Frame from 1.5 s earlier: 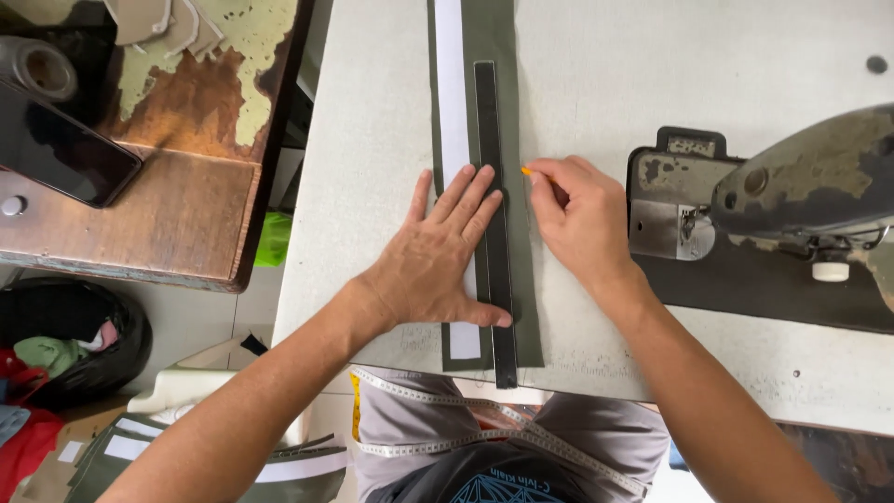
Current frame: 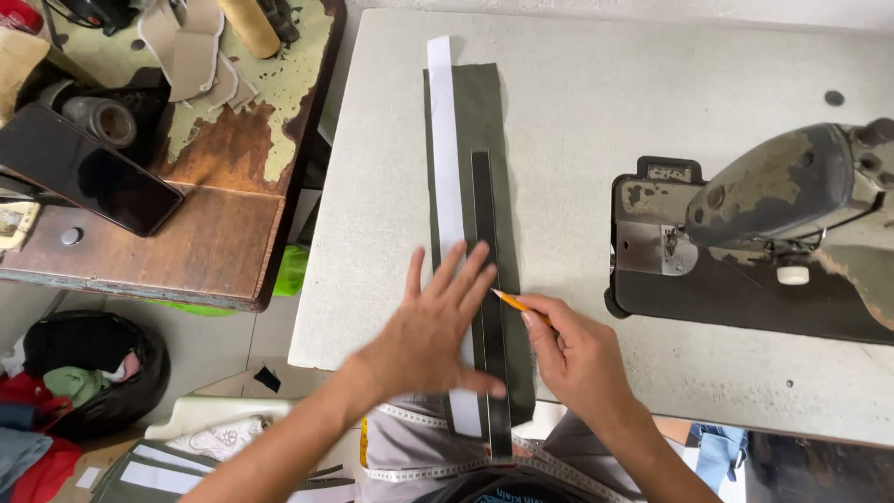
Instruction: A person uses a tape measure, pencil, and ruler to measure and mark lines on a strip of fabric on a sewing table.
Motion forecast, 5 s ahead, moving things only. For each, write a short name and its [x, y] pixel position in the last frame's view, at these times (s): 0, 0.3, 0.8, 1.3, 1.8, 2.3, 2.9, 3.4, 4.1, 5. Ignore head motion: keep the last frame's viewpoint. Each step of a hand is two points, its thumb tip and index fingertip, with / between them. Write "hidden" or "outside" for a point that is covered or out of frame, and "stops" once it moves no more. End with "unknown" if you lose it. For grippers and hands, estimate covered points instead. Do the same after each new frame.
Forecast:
black ruler: [490, 305] [481, 190] [482, 191] [486, 200] [486, 200] [486, 200] [486, 200] [544, 154] [625, 143] [622, 270]
orange pencil: [517, 305] [526, 304] [539, 277] [506, 109] [512, 152] [509, 130] [523, 283] [579, 257] [619, 275] [645, 418]
green fabric strip with white band: [474, 249] [474, 249] [474, 249] [474, 249] [474, 249] [474, 249] [474, 249] [474, 249] [464, 223] [456, 217]
left hand: [510, 394]/[498, 262] [497, 262]/[483, 150] [494, 261]/[483, 147] [498, 259]/[481, 151] [499, 261]/[481, 151] [500, 259]/[480, 152] [507, 283]/[486, 169] [460, 412]/[492, 366] [425, 113]/[405, 139] [441, 254]/[427, 199]
right hand: [530, 318]/[517, 302] [538, 315]/[525, 299] [532, 279]/[522, 263] [501, 113]/[498, 105] [510, 156]/[503, 145] [503, 135]/[501, 129] [516, 289]/[512, 257] [572, 268]/[576, 253] [612, 278]/[611, 255] [621, 405]/[633, 414]

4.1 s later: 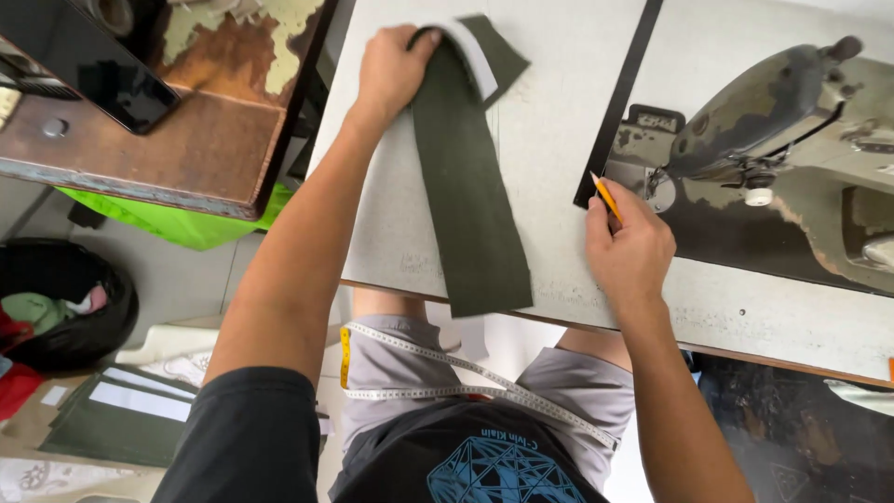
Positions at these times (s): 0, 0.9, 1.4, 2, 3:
black ruler: [619, 95] [605, 216] [554, 235] [479, 264] [487, 259]
orange pencil: [608, 200] [619, 329] [589, 377] [570, 341] [574, 344]
green fabric strip with white band: [461, 161] [459, 137] [471, 142] stops
left hand: [435, 35]/[412, 62] [443, 171]/[433, 117] [470, 193]/[458, 138] [500, 275]/[487, 202] [507, 281]/[491, 206]
right hand: [601, 202]/[602, 181] [599, 317]/[609, 326] [566, 378]/[550, 369] [572, 363]/[566, 327] [546, 338]/[560, 372]

